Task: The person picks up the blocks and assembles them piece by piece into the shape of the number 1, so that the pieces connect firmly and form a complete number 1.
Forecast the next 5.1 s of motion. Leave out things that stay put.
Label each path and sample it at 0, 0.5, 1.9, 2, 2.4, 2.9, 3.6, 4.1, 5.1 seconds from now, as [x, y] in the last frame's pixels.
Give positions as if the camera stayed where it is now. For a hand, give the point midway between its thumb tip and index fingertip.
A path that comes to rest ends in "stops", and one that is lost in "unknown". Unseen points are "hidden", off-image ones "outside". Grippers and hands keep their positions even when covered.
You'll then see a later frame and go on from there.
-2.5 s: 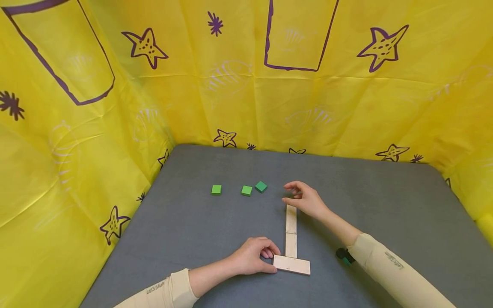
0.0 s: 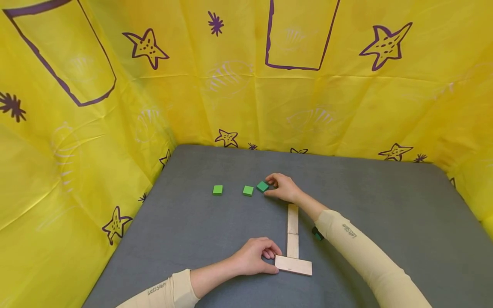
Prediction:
dark green square block: [263, 187] [262, 186] [266, 186] [267, 186] [271, 185] [277, 186] [288, 189] [293, 191] [293, 197]
right hand: [263, 188] [261, 188] [264, 188] [264, 188] [269, 187] [275, 189] [285, 191] [291, 193] [291, 199]

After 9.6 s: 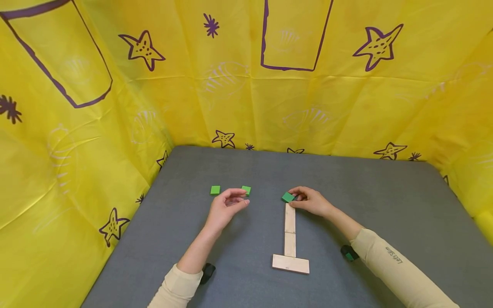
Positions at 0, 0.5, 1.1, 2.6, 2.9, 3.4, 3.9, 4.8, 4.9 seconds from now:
light green square block: [215, 190] hidden hidden [215, 189] [215, 190] [215, 190] [214, 190] [219, 183] [222, 182]
left hand: [243, 199] [231, 190] [222, 184] [212, 188] [211, 190] [212, 191] [211, 191] [217, 183] [219, 183]

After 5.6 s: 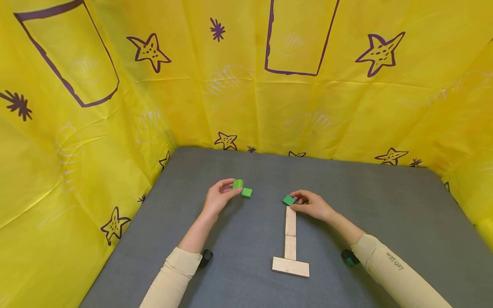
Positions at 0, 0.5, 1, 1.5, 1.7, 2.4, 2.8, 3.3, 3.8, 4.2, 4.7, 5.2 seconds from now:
light green square block: [238, 185] [246, 186] [255, 189] [265, 192] [268, 192] [277, 199] [279, 200] [280, 203] stops
left hand: [235, 186] [243, 188] [253, 190] [263, 193] [265, 193] [275, 200] [278, 202] stops

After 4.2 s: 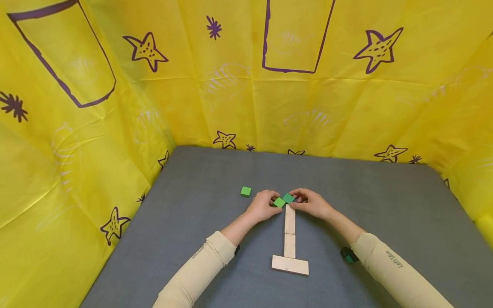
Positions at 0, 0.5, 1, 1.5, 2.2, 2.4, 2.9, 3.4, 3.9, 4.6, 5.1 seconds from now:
left hand: [279, 204] [280, 204] [279, 203] [279, 198] [276, 192] [273, 190] [265, 188] [256, 185] [248, 184] [242, 185] [241, 190]

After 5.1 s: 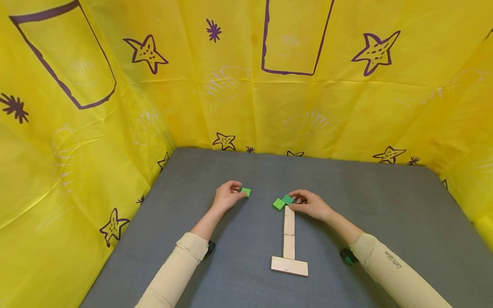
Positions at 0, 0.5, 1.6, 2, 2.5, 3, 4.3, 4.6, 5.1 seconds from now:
light green square block: [246, 192] [245, 192] [245, 193] [246, 191] [247, 189] [251, 188] [263, 191] [266, 193] [269, 197]
left hand: [240, 191] [242, 193] [243, 193] [244, 192] [246, 190] [249, 188] [260, 192] [263, 194] [267, 197]

